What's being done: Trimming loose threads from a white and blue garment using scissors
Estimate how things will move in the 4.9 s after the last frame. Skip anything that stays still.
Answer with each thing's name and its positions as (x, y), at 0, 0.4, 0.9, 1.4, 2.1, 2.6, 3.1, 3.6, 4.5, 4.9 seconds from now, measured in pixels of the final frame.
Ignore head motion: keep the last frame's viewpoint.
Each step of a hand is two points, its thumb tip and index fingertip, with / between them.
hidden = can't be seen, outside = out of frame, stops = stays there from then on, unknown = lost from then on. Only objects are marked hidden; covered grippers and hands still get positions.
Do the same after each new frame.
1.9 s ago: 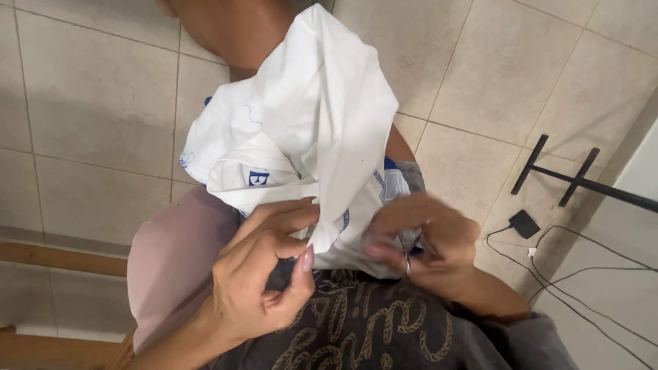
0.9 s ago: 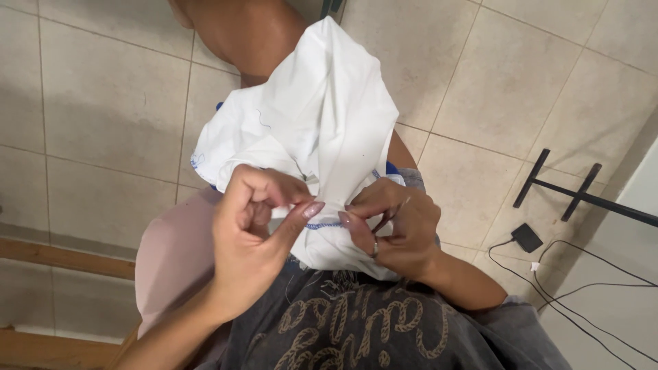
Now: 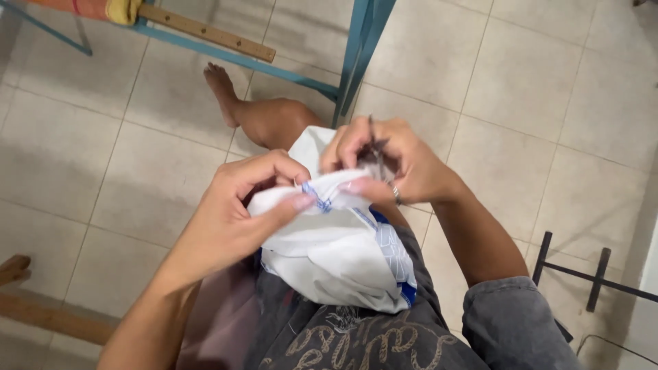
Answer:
white and blue garment: (334, 236) (321, 211) (309, 222) (431, 167) (316, 247) (299, 239) (291, 249) (286, 256) (269, 237) (269, 234)
small metal scissors: (377, 156) (433, 146) (357, 231) (356, 210) (354, 179) (350, 214) (364, 208) (342, 187) (360, 334) (328, 300)
left hand: (315, 199)/(313, 199) (243, 134)/(263, 132) (280, 162)/(297, 151) (475, 78)/(520, 72) (325, 235)/(340, 193) (306, 258)/(304, 261) (306, 275)/(299, 281) (298, 287)/(256, 310) (277, 285)/(257, 295) (270, 282)/(265, 287)
right hand: (346, 192)/(346, 173) (417, 109)/(403, 119) (327, 208)/(336, 203) (621, 197)/(618, 188) (338, 222)/(307, 176) (333, 277)/(284, 189) (321, 240)/(319, 217) (293, 207)/(299, 205) outside/(321, 301) (331, 362)/(292, 310)

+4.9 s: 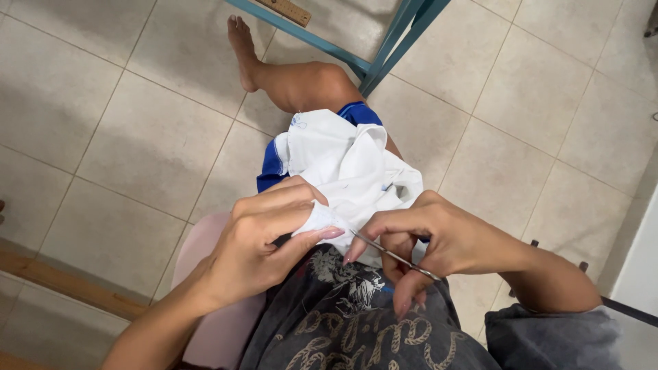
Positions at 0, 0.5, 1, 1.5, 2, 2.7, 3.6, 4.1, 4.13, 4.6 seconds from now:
left hand: (338, 229)/(328, 236) (337, 231)/(323, 240) (343, 237)/(332, 240) (346, 239)/(324, 246) (346, 240)/(339, 243) (350, 246)/(346, 247) (351, 247)/(350, 248) (351, 250)/(349, 250) (351, 250)/(351, 250) (352, 252)/(354, 253)
right hand: (395, 317)/(352, 263) (397, 313)/(347, 258) (379, 304)/(358, 258) (388, 314)/(360, 268) (389, 314)/(360, 271) (388, 314)/(365, 276) (392, 317)/(372, 280) (395, 319)/(375, 281) (394, 319)/(375, 281) (384, 314)/(380, 282)

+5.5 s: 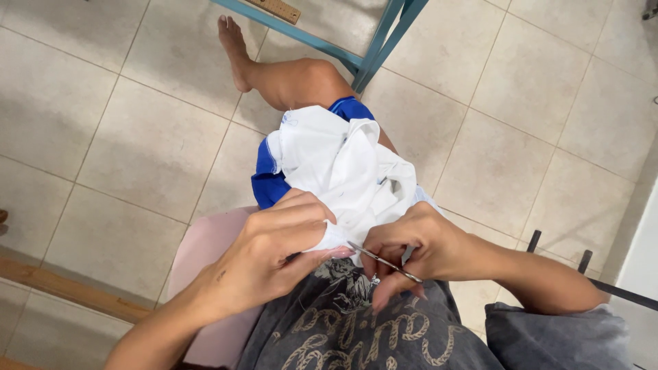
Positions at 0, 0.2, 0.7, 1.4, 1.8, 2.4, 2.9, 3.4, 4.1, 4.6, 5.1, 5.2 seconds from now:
white and blue garment: (333, 175) (333, 175) (344, 184) (334, 189) (329, 186) (329, 194) (327, 193) (340, 197) (344, 170) (358, 208) (371, 206) (369, 211)
small metal scissors: (382, 261) (383, 258) (357, 187) (407, 191) (417, 223) (418, 194) (405, 180) (417, 210) (389, 206) (450, 216) (464, 231) (454, 220)
left hand: (343, 249)/(347, 252) (345, 251)/(340, 253) (334, 256)/(321, 244) (321, 229)/(319, 242) (327, 221)/(312, 228) (324, 220)/(332, 221) (323, 227)/(332, 226) (290, 218)/(305, 242) (342, 227)/(359, 180) (358, 201)/(379, 182) (368, 219)/(368, 213) (362, 224)/(368, 226)
right hand: (379, 313)/(377, 280) (378, 305)/(383, 277) (341, 243)/(304, 192) (352, 209)/(353, 197) (351, 227)/(354, 221) (347, 206)/(355, 202) (347, 203)/(355, 177) (386, 163)/(391, 177) (350, 215)/(350, 176) (398, 218)/(402, 178) (401, 226)/(404, 212) (398, 223)/(395, 214)

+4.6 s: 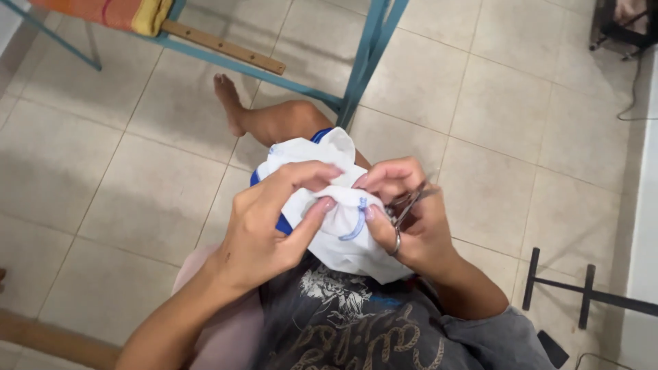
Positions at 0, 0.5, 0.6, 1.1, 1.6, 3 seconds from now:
white and blue garment: (329, 206) (339, 203) (337, 207) (327, 219) (327, 216) (334, 199)
small metal scissors: (407, 208) (419, 219) (411, 212) (390, 203) (408, 189) (411, 321)
left hand: (326, 198)/(341, 180) (335, 211)/(336, 207) (327, 211)/(335, 216) (326, 210)/(322, 225) (343, 212)/(330, 192) (292, 161)/(305, 156)
right hand: (364, 213)/(366, 181) (368, 220)/(369, 208) (365, 218)/(363, 213) (352, 219)/(353, 210) (358, 210)/(372, 186) (505, 300)/(455, 289)

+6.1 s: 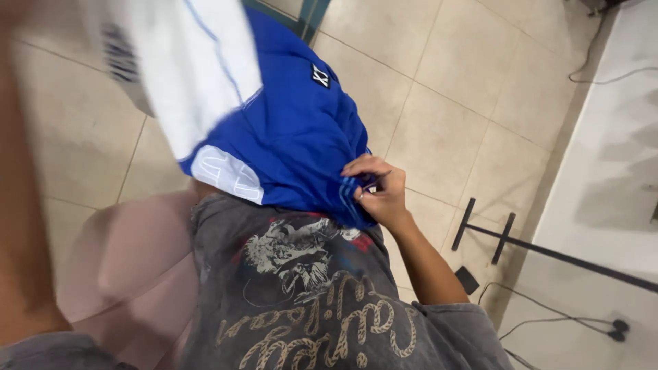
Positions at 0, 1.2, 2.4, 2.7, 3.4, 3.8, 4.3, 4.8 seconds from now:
white and blue garment: (267, 118) (221, 106) (216, 112) (219, 116) (219, 117) (225, 117) stops
small metal scissors: (368, 188) (329, 159) (318, 129) (310, 268) (295, 250) stops
right hand: (342, 185)/(344, 174) (281, 160)/(293, 152) (275, 168)/(277, 78) (276, 300)/(266, 238) (291, 313)/(237, 247) (293, 307)/(239, 246) (282, 304)/(244, 245) (284, 308)/(260, 273)

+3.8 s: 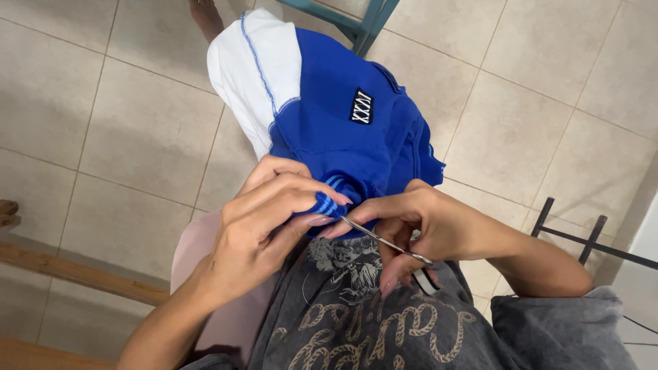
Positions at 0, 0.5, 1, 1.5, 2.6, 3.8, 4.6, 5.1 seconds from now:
white and blue garment: (324, 121) (324, 121) (324, 120) (328, 121) (331, 123) (312, 131) (308, 123) (316, 125)
small metal scissors: (382, 242) (378, 241) (377, 242) (379, 248) (420, 235) (386, 153) (361, 151) (372, 253)
left hand: (320, 215)/(329, 210) (326, 218)/(332, 218) (331, 223)/(341, 215) (334, 227)/(342, 222) (323, 222)/(326, 213) (318, 216)/(320, 213) (322, 222)/(329, 217) (312, 220)/(324, 224)
right hand: (379, 297)/(328, 237) (367, 292)/(333, 236) (370, 296)/(345, 263) (373, 299)/(342, 265) (381, 265)/(372, 240) (335, 190)/(342, 178) (323, 185)/(323, 129) (377, 316)/(331, 249)

